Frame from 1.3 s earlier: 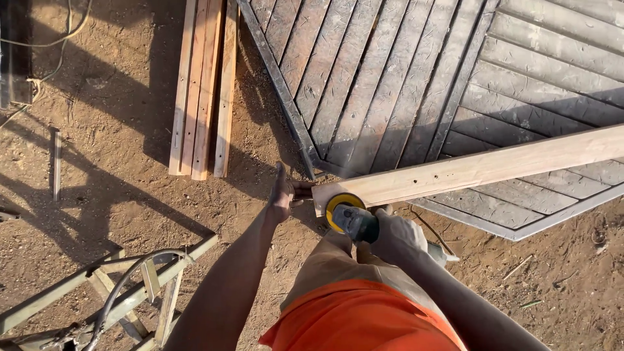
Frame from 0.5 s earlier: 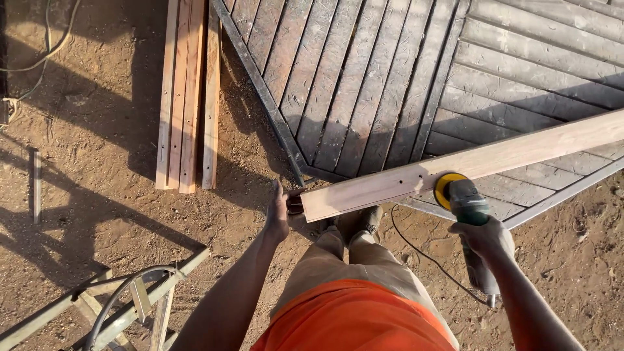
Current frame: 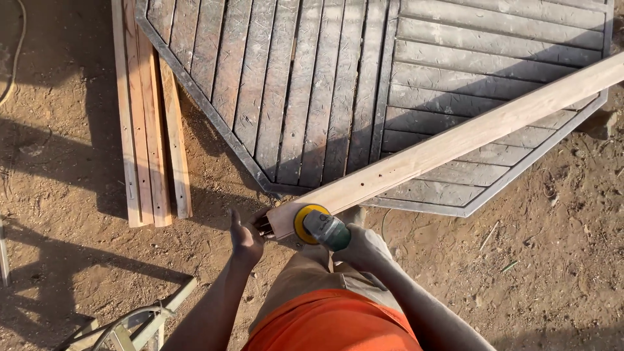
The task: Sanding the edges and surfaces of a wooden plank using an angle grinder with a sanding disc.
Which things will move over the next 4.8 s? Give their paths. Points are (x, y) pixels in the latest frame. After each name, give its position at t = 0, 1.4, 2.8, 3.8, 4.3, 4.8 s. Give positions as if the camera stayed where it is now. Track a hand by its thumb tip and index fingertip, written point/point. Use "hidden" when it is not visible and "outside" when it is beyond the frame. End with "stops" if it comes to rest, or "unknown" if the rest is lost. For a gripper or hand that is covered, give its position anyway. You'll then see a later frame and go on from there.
green angle grinder with yellow sanding disc: (335, 235) (327, 231) (290, 262) (350, 219) (310, 227) (284, 255)
long pale wooden plank: (463, 139) (488, 138) (444, 149) (429, 151) (421, 150) (413, 152)
left hand: (227, 208)/(267, 207) (226, 213)/(246, 221) (242, 174)/(275, 207) (245, 171)/(273, 206) (246, 168)/(272, 204) (247, 162)/(273, 205)
right hand: (333, 255)/(348, 233) (339, 247)/(346, 233) (287, 275)/(307, 263) (322, 242)/(343, 235) (287, 250)/(308, 242) (276, 277)/(293, 262)

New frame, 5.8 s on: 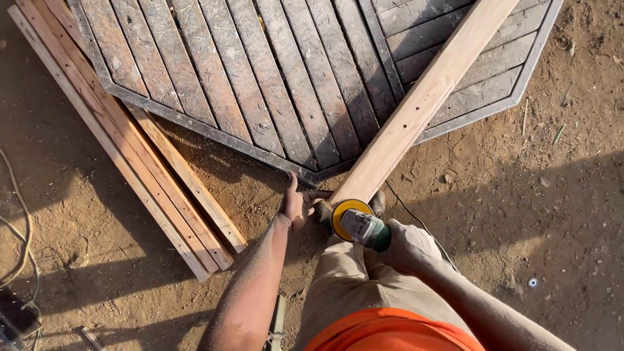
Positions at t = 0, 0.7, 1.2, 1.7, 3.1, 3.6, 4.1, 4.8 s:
green angle grinder with yellow sanding disc: (376, 235) (385, 211) (379, 236) (388, 234) (443, 161) (519, 42) (504, 52) (494, 49)
long pale wooden plank: (450, 63) (451, 63) (450, 69) (451, 66) outside outside outside outside
left hand: (289, 171)/(332, 192) (288, 173)/(334, 192) (287, 179)/(332, 196) (286, 181)/(330, 196) (323, 189)/(315, 192) (331, 195)/(314, 196) (328, 224)/(307, 197) (336, 205)/(307, 203)
right hand: (380, 257)/(391, 235) (378, 240)/(391, 221) (378, 255)/(390, 236) (392, 249)/(400, 231) (455, 170)/(458, 155) (513, 73)/(517, 67) (500, 80)/(505, 76) (495, 78)/(501, 71)

